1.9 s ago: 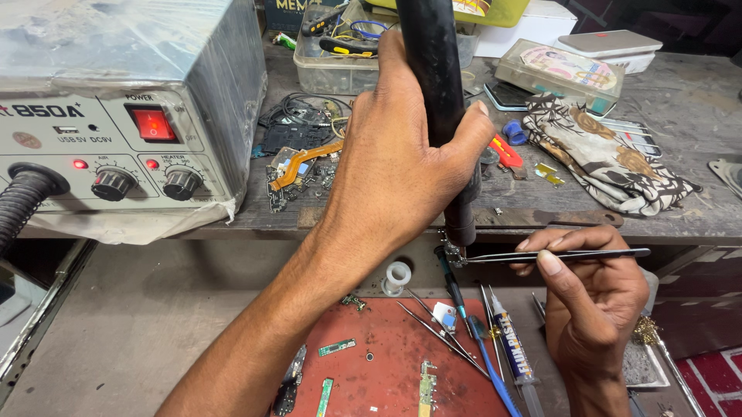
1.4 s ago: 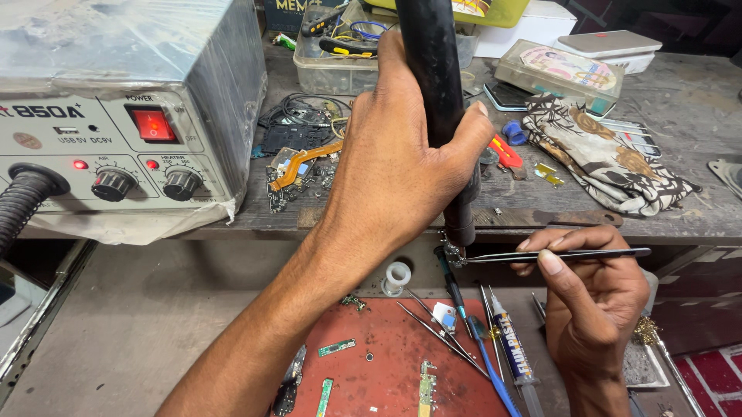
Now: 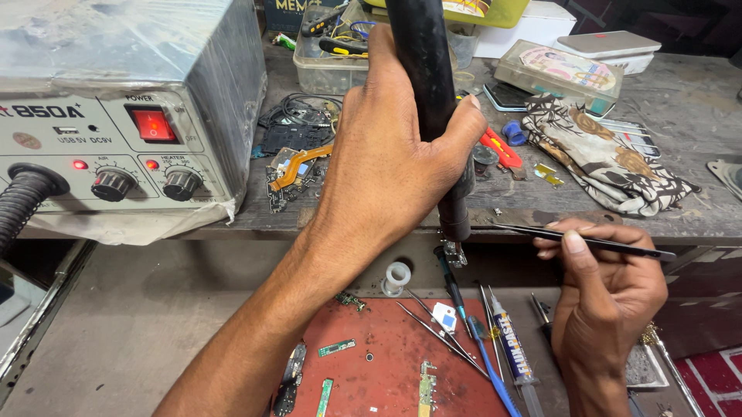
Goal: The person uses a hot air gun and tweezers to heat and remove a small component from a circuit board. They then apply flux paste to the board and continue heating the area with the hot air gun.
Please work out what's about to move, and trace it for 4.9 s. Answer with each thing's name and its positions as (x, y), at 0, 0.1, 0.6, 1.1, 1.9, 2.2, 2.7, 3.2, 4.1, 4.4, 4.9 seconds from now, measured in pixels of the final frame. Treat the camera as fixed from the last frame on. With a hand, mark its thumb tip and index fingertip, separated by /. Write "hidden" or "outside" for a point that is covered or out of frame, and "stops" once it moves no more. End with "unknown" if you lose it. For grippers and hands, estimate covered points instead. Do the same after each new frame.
black hot air gun: (436, 111) (436, 111) (429, 106) (427, 104) (419, 99) (416, 94) (421, 96) (373, 99) (214, 212) (161, 245) (148, 269)
dark metal tweezers: (584, 241) (588, 240) (588, 239) (590, 239) (600, 241) (600, 240) (600, 240) (606, 240) (612, 243) (614, 242) (550, 270)
left hand: (474, 95)/(422, 44) (475, 98)/(423, 42) (465, 93)/(411, 39) (464, 92)/(414, 45) (460, 78)/(406, 10) (467, 53)/(408, 2) (467, 67)/(412, 42) (414, 63)/(374, 54) (138, 201)/(227, 188) (75, 246)/(190, 229) (71, 294)/(114, 257)
right hand: (573, 236)/(583, 234) (578, 234)/(586, 233) (576, 233)/(590, 231) (580, 234)/(592, 233) (591, 234)/(603, 234) (593, 236)/(604, 233) (594, 235)/(602, 234) (599, 234)/(609, 235) (600, 241)/(612, 246) (603, 235)/(610, 241) (556, 264)/(545, 261)

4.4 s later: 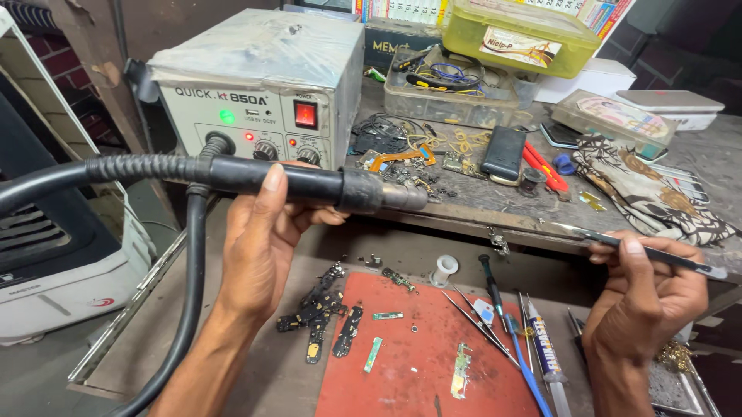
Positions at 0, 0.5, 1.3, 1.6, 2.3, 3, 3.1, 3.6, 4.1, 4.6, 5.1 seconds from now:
black hot air gun: (307, 185) (285, 207) (278, 219) (266, 208) (226, 160) (128, 80) (127, 76) (132, 62) (144, 59) (150, 57) (145, 67)
dark metal tweezers: (638, 249) (574, 253) (313, 260) (300, 246) (274, 196) (300, 132) (298, 128) (334, 104) (327, 91) (340, 82) (336, 79)
left hand: (270, 173)/(321, 181) (244, 212)/(266, 197) (243, 230)/(261, 210) (229, 225)/(248, 211) (169, 221)/(142, 168) (112, 140)/(68, 101) (111, 136)/(73, 97) (120, 110)/(89, 74) (138, 97)/(111, 64) (150, 103)/(129, 73) (159, 120)/(128, 82)
right hand: (628, 242)/(634, 248) (579, 249)/(571, 246) (306, 234)/(297, 250) (292, 211)/(294, 220) (252, 162)/(260, 173) (296, 99)/(264, 97) (297, 95)/(267, 89) (312, 95)/(304, 57) (301, 106)/(299, 79) (311, 123)/(313, 77) (308, 121)/(310, 80)

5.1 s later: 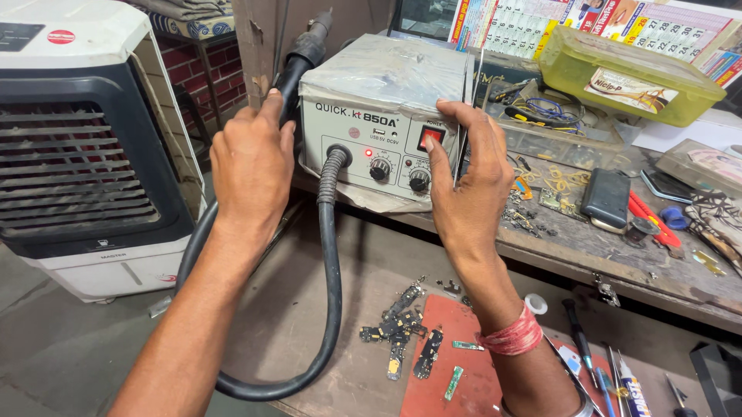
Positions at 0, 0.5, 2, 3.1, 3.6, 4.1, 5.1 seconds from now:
black hot air gun: (291, 79) (285, 88) (285, 87) (285, 85) (286, 92) (293, 103) (293, 103)
dark metal tweezers: (470, 110) (469, 107) (462, 115) (463, 115) (466, 113) (480, 136) (694, 287)
left hand: (291, 126)/(275, 91) (286, 133)/(261, 102) (286, 139)/(270, 97) (284, 141)/(273, 98) (288, 159)/(270, 117) (387, 208)/(389, 199) (547, 302)/(544, 275)
right hand: (431, 144)/(446, 109) (428, 140)/(446, 106) (423, 147)/(440, 112) (424, 147)/(442, 116) (423, 153)/(441, 117) (437, 165)/(458, 127) (649, 281)/(664, 262)

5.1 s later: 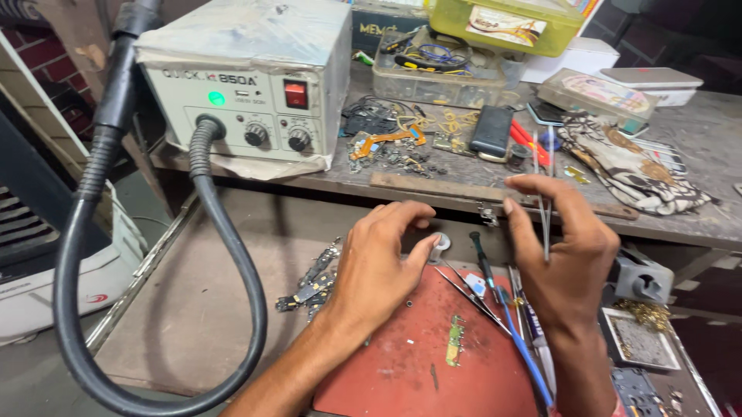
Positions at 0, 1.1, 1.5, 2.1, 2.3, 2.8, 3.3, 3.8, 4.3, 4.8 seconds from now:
dark metal tweezers: (544, 197) (566, 196) (564, 199) (562, 194) (563, 195) stops
small dark circuit board: (488, 215) (488, 215) (478, 210) (475, 211) (475, 212) (476, 212) (484, 224) (512, 206) (516, 171) (534, 166)
left hand: (434, 239)/(428, 214) (448, 218)/(489, 207) (446, 212)/(489, 206) (449, 208)/(484, 206) (451, 207)/(482, 209) (462, 203)/(482, 206) (476, 216)/(482, 216) (489, 209)/(507, 192) (505, 184)/(494, 168) (522, 177)/(523, 155)
right hand: (511, 200)/(519, 179) (527, 205)/(546, 184) (528, 205)/(541, 186) (527, 202)/(538, 187) (526, 204)/(538, 188) (528, 203)/(540, 187) stops

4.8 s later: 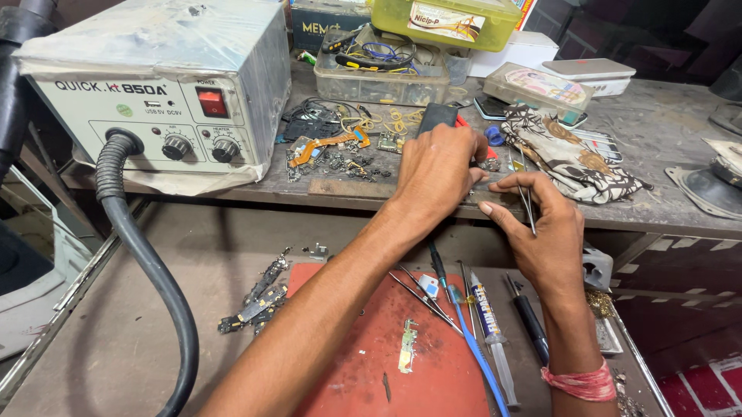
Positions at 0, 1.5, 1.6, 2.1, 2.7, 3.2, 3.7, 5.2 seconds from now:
small dark circuit board: (489, 164) (472, 185) stops
left hand: (480, 176)/(479, 154) (327, 185)/(324, 193) (324, 195)/(320, 194) (324, 225)/(324, 216) (314, 228)/(315, 223) (305, 234)/(309, 228) (288, 245)/(300, 236) (323, 305)/(344, 277)
right hand: (484, 206)/(503, 186) (490, 205)/(511, 190) (489, 204)/(511, 190) (485, 195)/(507, 187) (482, 199)/(504, 193) (486, 203)/(507, 193) (488, 200)/(509, 193) (498, 201)/(510, 200)

